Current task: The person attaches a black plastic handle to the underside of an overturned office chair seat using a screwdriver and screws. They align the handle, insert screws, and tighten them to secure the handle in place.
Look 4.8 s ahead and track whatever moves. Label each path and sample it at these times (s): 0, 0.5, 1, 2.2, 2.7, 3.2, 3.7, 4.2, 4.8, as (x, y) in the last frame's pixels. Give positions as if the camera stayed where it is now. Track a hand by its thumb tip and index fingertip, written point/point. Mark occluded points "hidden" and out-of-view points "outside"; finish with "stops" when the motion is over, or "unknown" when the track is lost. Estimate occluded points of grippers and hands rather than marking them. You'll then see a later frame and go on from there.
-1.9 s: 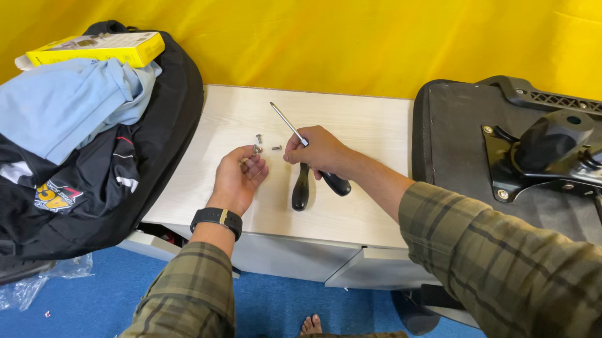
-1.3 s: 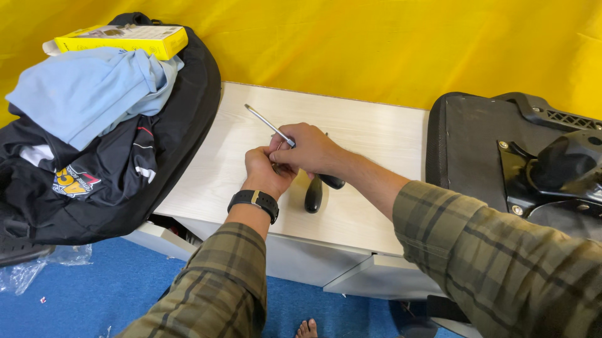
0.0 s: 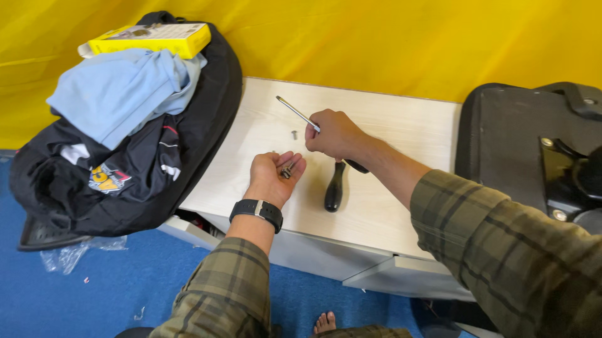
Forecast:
black-handled flat screwdriver: (320, 131) (476, 153) outside outside outside outside outside outside outside
black plastic loop handle: (488, 311) (488, 311) (488, 311) (488, 311) (488, 311) (510, 253) (483, 259) (480, 270) (492, 259)
handful of metal screws: (285, 171) (405, 171) outside outside outside hidden hidden hidden hidden
left hand: (275, 156)/(287, 153) (403, 156)/(415, 152) outside outside outside outside outside outside outside
right hand: (310, 145)/(314, 144) (451, 163)/(446, 166) outside outside outside outside outside outside outside

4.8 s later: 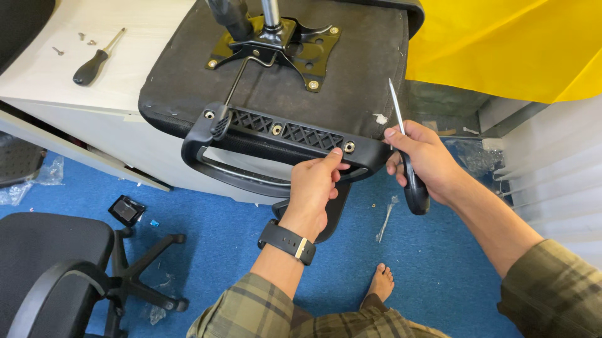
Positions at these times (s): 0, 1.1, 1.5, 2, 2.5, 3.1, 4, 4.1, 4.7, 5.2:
black-handled flat screwdriver: (404, 146) (420, 143) (410, 140) (405, 141) (397, 144) (396, 141) (396, 136) (395, 136) (402, 140) (397, 137)
left hand: (338, 150)/(347, 167) (317, 145)/(314, 171) (322, 140)/(319, 163) (329, 144)/(323, 163) (346, 165)/(344, 177) (354, 165)/(358, 182) (348, 161)/(354, 191) (349, 161)/(356, 189) (338, 160)/(353, 177) (341, 160)/(353, 191)
right hand: (388, 129)/(386, 140) (404, 123)/(403, 131) (389, 126)/(389, 135) (380, 136)/(384, 148) (372, 141)/(376, 152) (373, 142)/(379, 152) (372, 138)/(379, 148) (372, 138)/(379, 149) (378, 142)/(381, 149) (372, 142)/(378, 150)

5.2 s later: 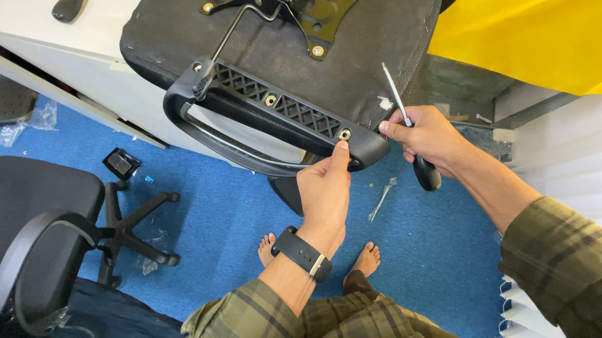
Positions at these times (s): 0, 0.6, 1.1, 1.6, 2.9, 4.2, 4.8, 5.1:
black-handled flat screwdriver: (409, 124) (412, 132) (418, 147) (406, 143) (405, 137) (421, 139) (413, 136) (409, 137)
black plastic loop handle: (266, 125) (267, 124) (272, 124) (279, 125) (273, 124) (294, 128) (285, 125) (281, 122)
left hand: (342, 143)/(351, 179) (340, 147)/(343, 162) (197, 110)/(169, 88) (203, 106)/(185, 81) (215, 83)/(207, 98) (214, 122)/(195, 95) (201, 110)/(187, 91) (195, 110)/(181, 91)
right hand: (380, 126)/(386, 136) (384, 128)/(388, 140) (406, 144)/(403, 148) (367, 170)/(403, 147) (367, 167)/(387, 133) (387, 173)/(398, 136) (377, 168)/(393, 137) (371, 168)/(387, 139)

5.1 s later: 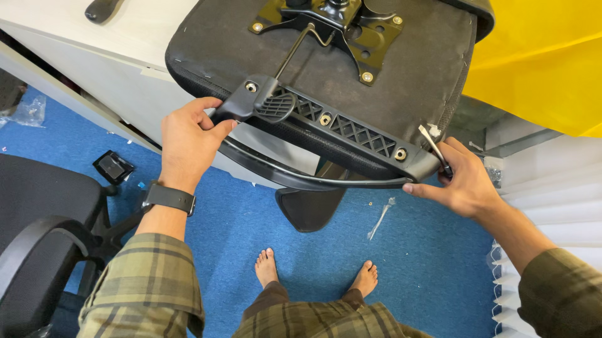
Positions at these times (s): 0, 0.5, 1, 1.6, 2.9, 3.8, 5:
black-handled flat screwdriver: (444, 163) (447, 162) (442, 159) (446, 160) (438, 170) (461, 166) (451, 143)
black plastic loop handle: (320, 142) (322, 142) (319, 144) (316, 144) (314, 147) (321, 148) (316, 156)
left hand: (232, 123)/(218, 103) (242, 127)/(223, 104) (237, 126)/(218, 104) (367, 149)/(353, 172) (380, 137)/(370, 163) (388, 142)/(376, 168) (390, 143)/(379, 171)
right hand: (406, 191)/(418, 163) (411, 190)/(420, 157) (409, 188)/(428, 169) (410, 186)/(438, 167) (403, 196)/(434, 182) (451, 162)/(435, 164) (422, 148)/(420, 147)

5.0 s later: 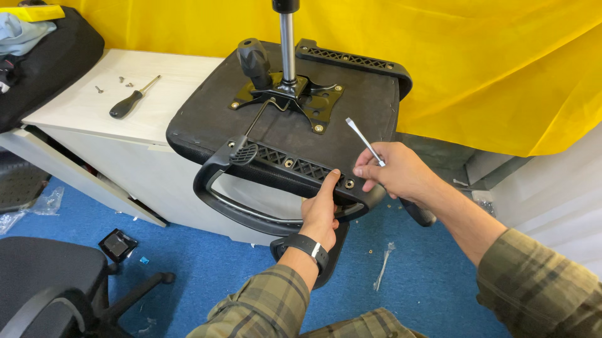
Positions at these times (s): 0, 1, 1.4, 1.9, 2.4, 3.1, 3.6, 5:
black-handled flat screwdriver: (384, 166) (365, 174) (368, 167) (368, 167) (368, 172) (360, 171) (397, 173) (393, 158)
right hand: (362, 172)/(363, 173) (353, 182)/(349, 179) (349, 184)/(355, 176) (351, 188)/(355, 176) (345, 181)/(358, 178) (346, 182)/(355, 180) (388, 179)/(382, 170) (401, 158)/(407, 135)

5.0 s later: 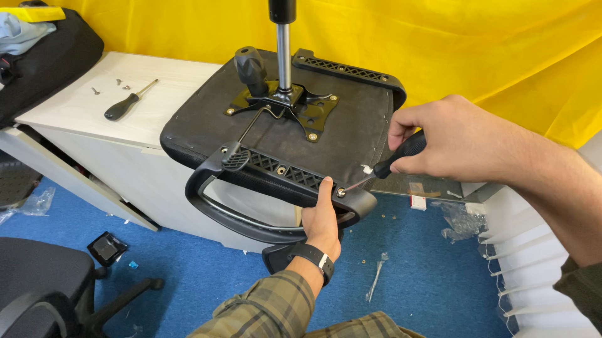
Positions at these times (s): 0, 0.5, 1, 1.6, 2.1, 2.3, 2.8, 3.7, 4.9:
black-handled flat screwdriver: (384, 167) (371, 162) (358, 153) (357, 149) (358, 154) (359, 156) (359, 163) stops
right hand: (392, 168)/(397, 146) (367, 168)/(372, 135) (351, 148)/(352, 123) (350, 134)/(379, 112) (348, 140)/(369, 119) (352, 135)/(374, 124) (345, 152)/(358, 127) (356, 145)/(364, 119) (350, 143)/(362, 118)

